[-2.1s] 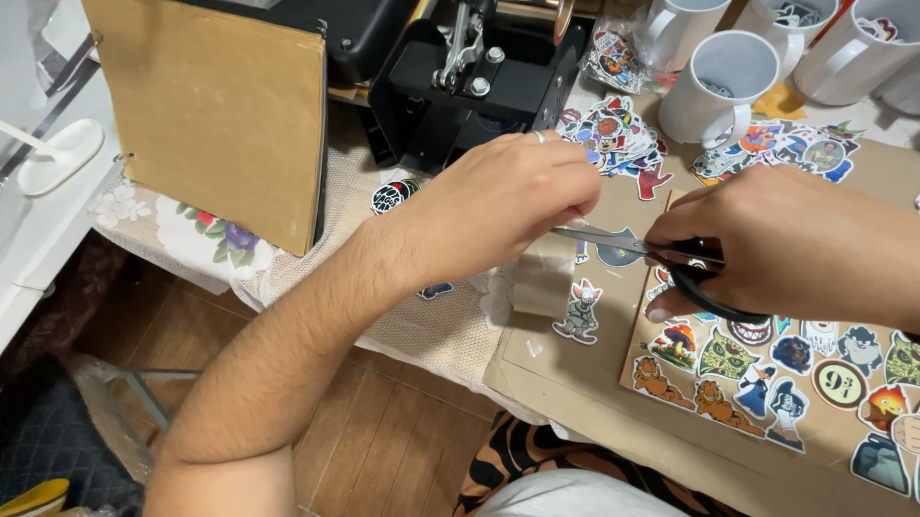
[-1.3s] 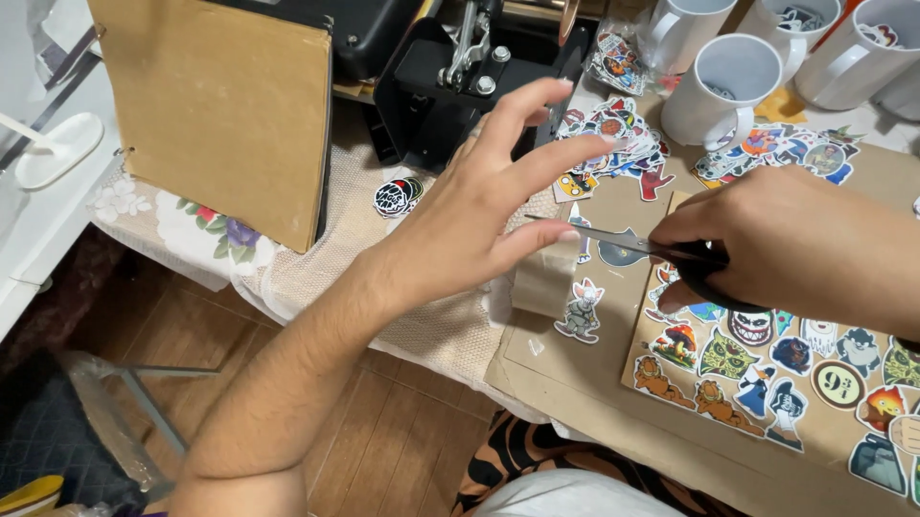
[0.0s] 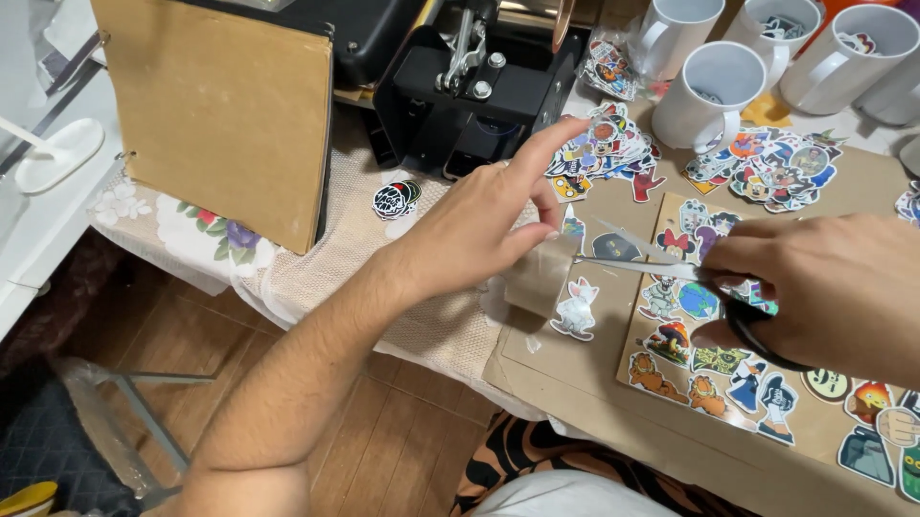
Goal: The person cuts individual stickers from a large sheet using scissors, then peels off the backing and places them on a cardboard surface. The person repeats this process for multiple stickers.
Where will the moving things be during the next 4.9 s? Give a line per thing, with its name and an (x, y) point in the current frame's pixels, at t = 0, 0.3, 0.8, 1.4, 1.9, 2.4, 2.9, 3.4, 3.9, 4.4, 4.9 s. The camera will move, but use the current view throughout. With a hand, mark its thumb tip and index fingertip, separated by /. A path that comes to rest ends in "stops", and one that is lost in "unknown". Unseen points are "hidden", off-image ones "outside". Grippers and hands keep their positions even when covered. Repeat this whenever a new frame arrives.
black-handled scissors: (693, 273) (650, 274) (645, 270) (643, 266) (652, 260) (644, 260) (652, 254) hidden hidden hidden hidden
roll of clear packing tape: (540, 279) (539, 282) (538, 280) (535, 278) (531, 273) (531, 277) (536, 282) (538, 279) (548, 266) (592, 258) (740, 335)
short strip of clear tape: hidden hidden hidden hidden (571, 133) hidden hidden hidden hidden hidden (732, 135)
left hand: (548, 234)/(586, 123) (553, 236)/(600, 130) (551, 232)/(601, 132) (537, 226)/(593, 132) (549, 209)/(561, 128) (534, 252)/(534, 139) (530, 248)/(535, 137) (529, 249)/(523, 146) (519, 241)/(475, 147) (549, 233)/(522, 136) (706, 285)/(736, 168)
right hand: (693, 335)/(719, 284) (649, 330)/(705, 299) (635, 325)/(680, 293) (639, 313)/(687, 284) (642, 312)/(665, 280) (644, 301)/(660, 272) (682, 254)/(687, 251) unknown

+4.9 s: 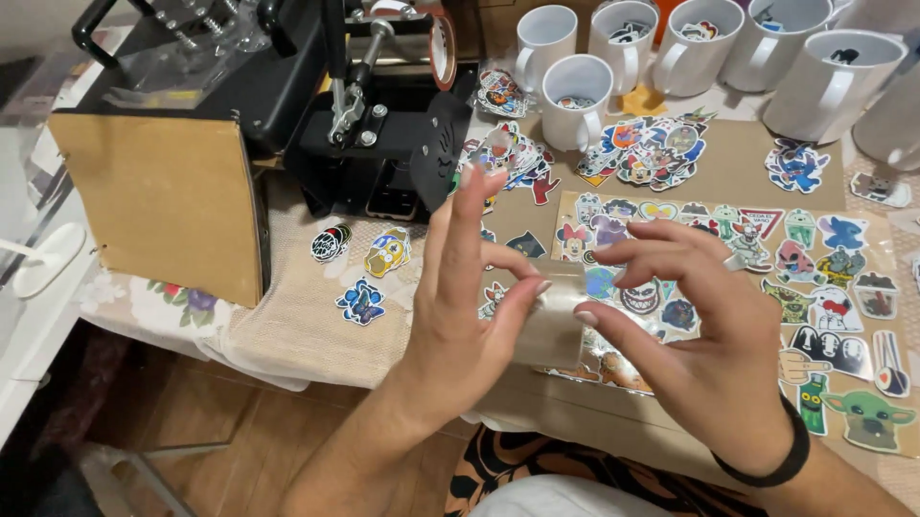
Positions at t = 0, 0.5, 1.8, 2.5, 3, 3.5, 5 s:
roll of clear packing tape: (548, 316) (570, 307) (611, 293) (798, 337) outside outside hidden
short strip of clear tape: (492, 152) hidden (530, 140) (614, 128) hidden hidden (408, 153)
left hand: (535, 276)/(474, 182) (564, 271)/(503, 162) (604, 283)/(538, 163) (667, 278)/(593, 147) (692, 271)/(666, 186) (743, 277)/(712, 202) (311, 296)/(290, 280)
right hand: (586, 310)/(628, 293) (617, 271)/(634, 266) (607, 340)/(603, 329) (786, 394)/(795, 388) outside outside (419, 154)/(448, 165)

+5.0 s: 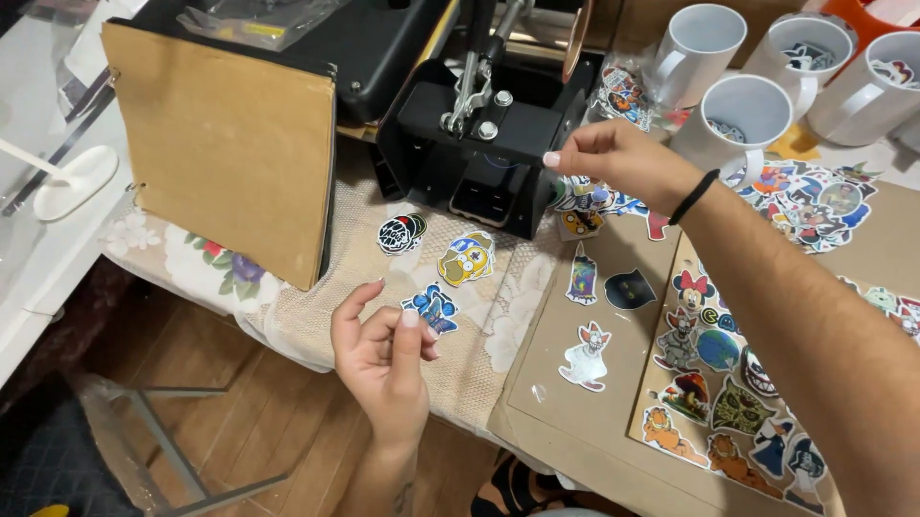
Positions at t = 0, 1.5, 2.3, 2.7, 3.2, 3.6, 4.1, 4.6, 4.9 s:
short strip of clear tape: (532, 158) (558, 171) stops
small piece of clear tape: hidden (533, 328) (915, 401) outside outside outside outside outside outside
left hand: (407, 315)/(382, 290) (541, 359)/(537, 322) (827, 428)/(794, 344) outside outside outside outside outside outside
right hand: (545, 162)/(577, 181) (586, 185)/(610, 202) outside outside outside outside outside outside outside

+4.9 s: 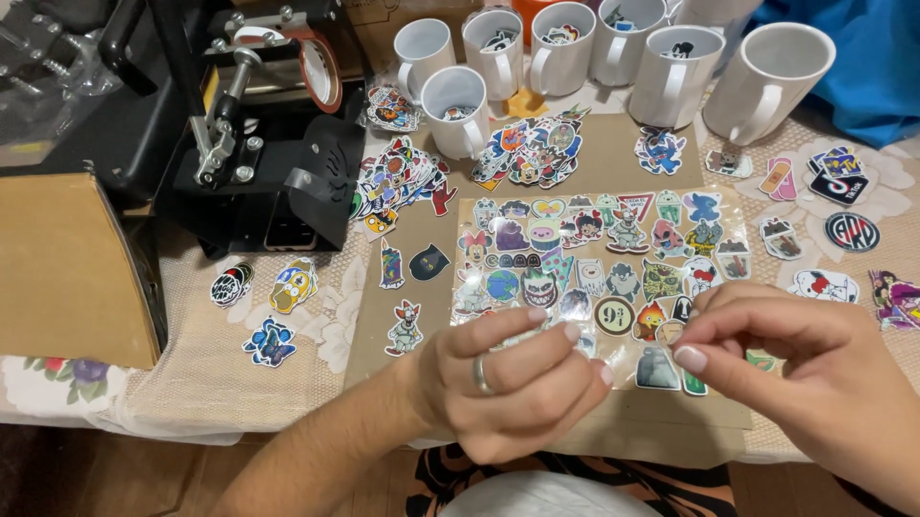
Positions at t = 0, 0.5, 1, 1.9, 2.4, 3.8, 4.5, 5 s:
small piece of clear tape: (654, 349) (628, 356) (633, 358) (662, 359) (652, 340) (628, 324) (640, 325) (611, 312)
left hand: (591, 385)/(603, 377) (590, 351)/(580, 268) (601, 348)/(597, 265) (598, 350)/(606, 291) (627, 346)/(623, 332) (617, 328)/(616, 317) (628, 319)/(625, 316) (599, 315)/(601, 300)
right hand: (683, 355)/(686, 366) (656, 401)/(675, 349) (678, 376)/(677, 360) (697, 372)/(704, 351) (690, 361)/(676, 343) (645, 336)/(640, 329) (668, 324)/(686, 274) outside

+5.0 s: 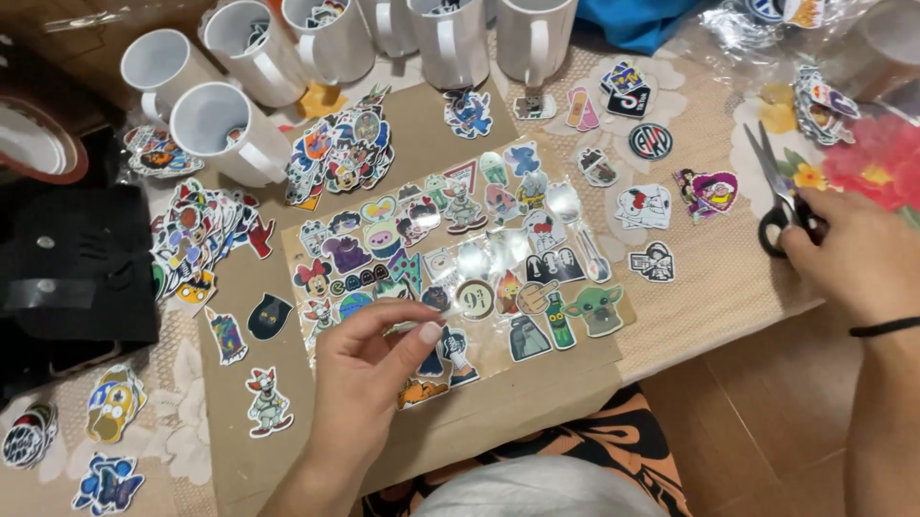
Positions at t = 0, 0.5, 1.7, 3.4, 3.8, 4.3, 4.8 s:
black-handled scissors: (782, 198) (738, 316) (473, 412) hidden hidden hidden hidden
small piece of clear tape: (447, 322) (446, 337) (429, 349) (317, 265) (319, 266) hidden hidden
dark-haired cartoon girl sticker: (420, 220) (420, 220) (420, 220) (420, 220) (424, 217) (375, 253) (378, 341)
left hand: (435, 331)/(434, 312) (430, 346)/(432, 337) (416, 366)/(421, 354) (297, 268)/(269, 228) (299, 273)/(279, 237) (325, 311)/(278, 270) (346, 377)/(278, 345)
right hand: (784, 230)/(798, 216) (651, 401)/(664, 325) (469, 422)/(484, 402) (620, 181)/(609, 155) (421, 243)/(412, 211) (395, 258)/(384, 258) (430, 324)/(420, 319)

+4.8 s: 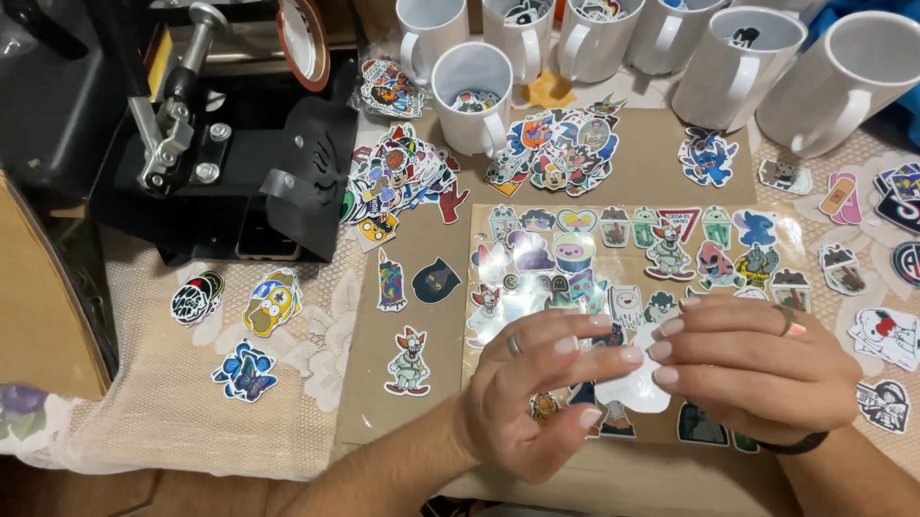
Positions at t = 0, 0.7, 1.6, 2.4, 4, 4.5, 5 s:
dark-haired cartoon girl sticker: (632, 381) (644, 382) (618, 258) (610, 254) (603, 332) (601, 326) (608, 335)
left hand: (587, 403)/(572, 352) (596, 370)/(566, 335) (576, 331)/(549, 231) (574, 329)/(548, 224) (579, 324)/(576, 269) (576, 316)/(585, 289) (585, 323)/(598, 301)
right hand: (688, 385)/(664, 370) (673, 391)/(653, 370) (623, 251)/(617, 246) (610, 250)/(606, 235) (756, 327)/(775, 302) unknown

